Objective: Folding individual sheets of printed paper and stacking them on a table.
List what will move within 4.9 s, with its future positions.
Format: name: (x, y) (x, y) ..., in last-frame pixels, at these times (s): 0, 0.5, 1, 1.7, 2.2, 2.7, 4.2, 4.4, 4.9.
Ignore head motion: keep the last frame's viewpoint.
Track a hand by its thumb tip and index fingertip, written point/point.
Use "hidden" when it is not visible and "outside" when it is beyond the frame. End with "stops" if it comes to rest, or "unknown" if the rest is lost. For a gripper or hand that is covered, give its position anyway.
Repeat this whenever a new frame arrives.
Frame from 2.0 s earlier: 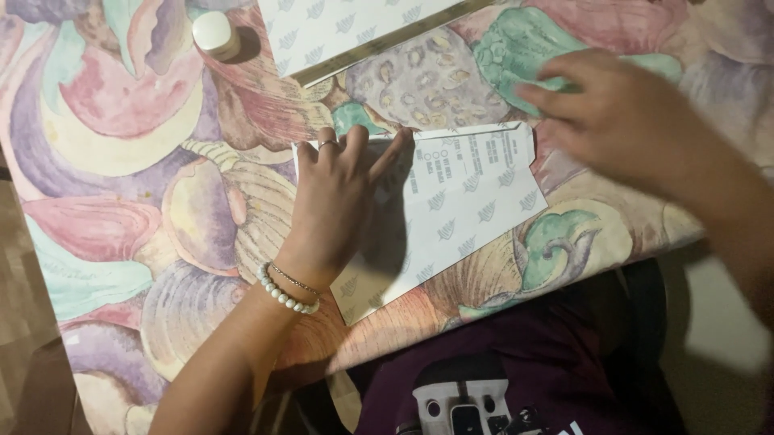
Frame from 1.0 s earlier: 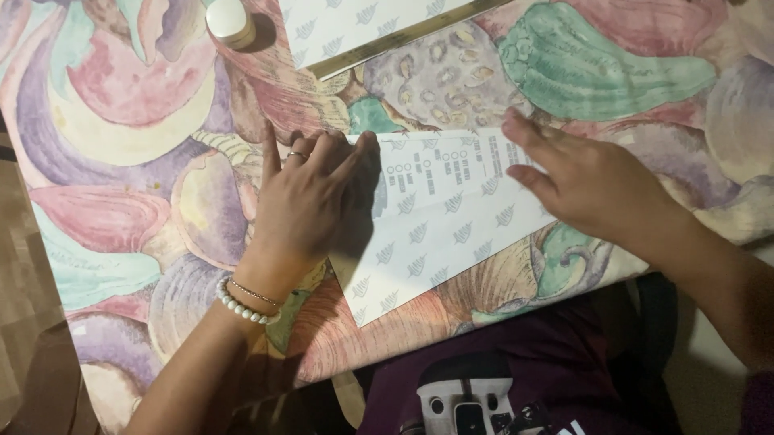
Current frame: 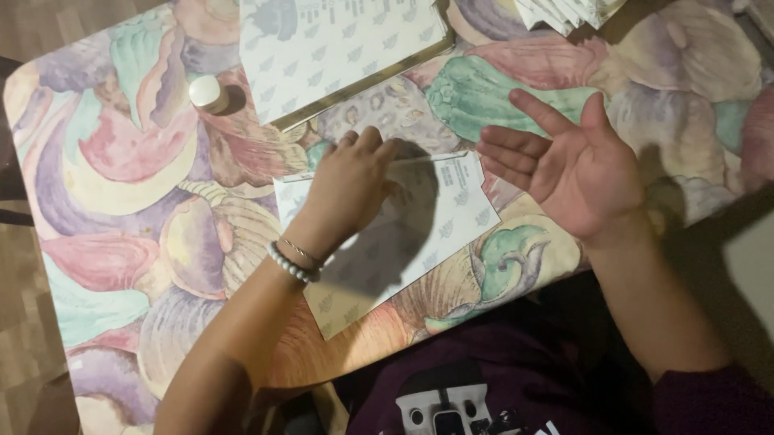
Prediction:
white printed paper sheet with leaf logos: (381, 230) (382, 236) (367, 102) (430, 199) (402, 180) (416, 189) (427, 198) (427, 197) (434, 193)
left hand: (393, 184)/(400, 148) (375, 169)/(389, 175) (294, 136)/(300, 149) (202, 239)/(210, 168) (313, 200)/(319, 196) (326, 222)/(321, 214) (341, 274)/(363, 252) (335, 265)/(351, 259) (325, 263)/(349, 258)
right hand: (599, 96)/(510, 94) (605, 98)/(503, 98) (461, 162)/(501, 9) (457, 143)/(372, 76) (375, 167)/(345, 151) (390, 299)/(376, 259) (426, 238)/(414, 230) (452, 229)/(436, 224) (465, 223)/(452, 219)

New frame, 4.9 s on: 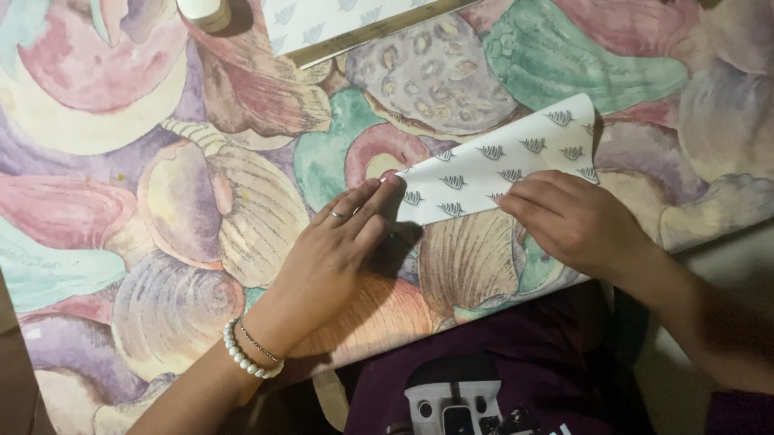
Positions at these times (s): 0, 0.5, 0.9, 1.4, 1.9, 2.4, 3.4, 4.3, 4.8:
white printed paper sheet with leaf logos: (490, 168) (490, 169) (489, 168) (473, 171) (483, 169) stops
left hand: (352, 238)/(381, 235) (349, 245)/(388, 229) (371, 260)/(409, 222) (382, 274)/(401, 237) (378, 262)/(414, 235) (384, 250)/(404, 238) (364, 242)/(395, 233) (387, 260)/(431, 225) (369, 252)/(428, 216)
right hand: (516, 206)/(502, 199) (528, 206)/(506, 201) (445, 221)/(418, 169) (529, 130)/(534, 135) (529, 212)/(502, 206) (551, 203)/(532, 196) (485, 215)/(457, 165) (516, 211)/(488, 204) (568, 196)/(546, 194)

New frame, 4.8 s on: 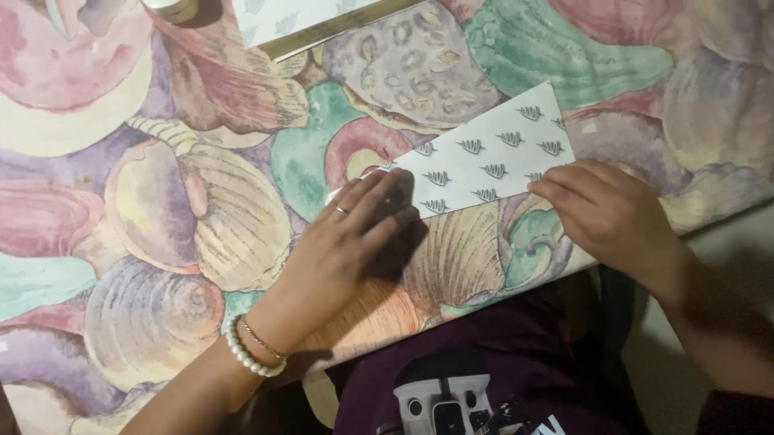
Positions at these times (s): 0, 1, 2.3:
left hand: (355, 249)/(414, 212) (350, 245)/(410, 207) (350, 248)/(398, 223)
right hand: (555, 187)/(533, 186) (536, 101)/(552, 115) (491, 209)/(478, 180)

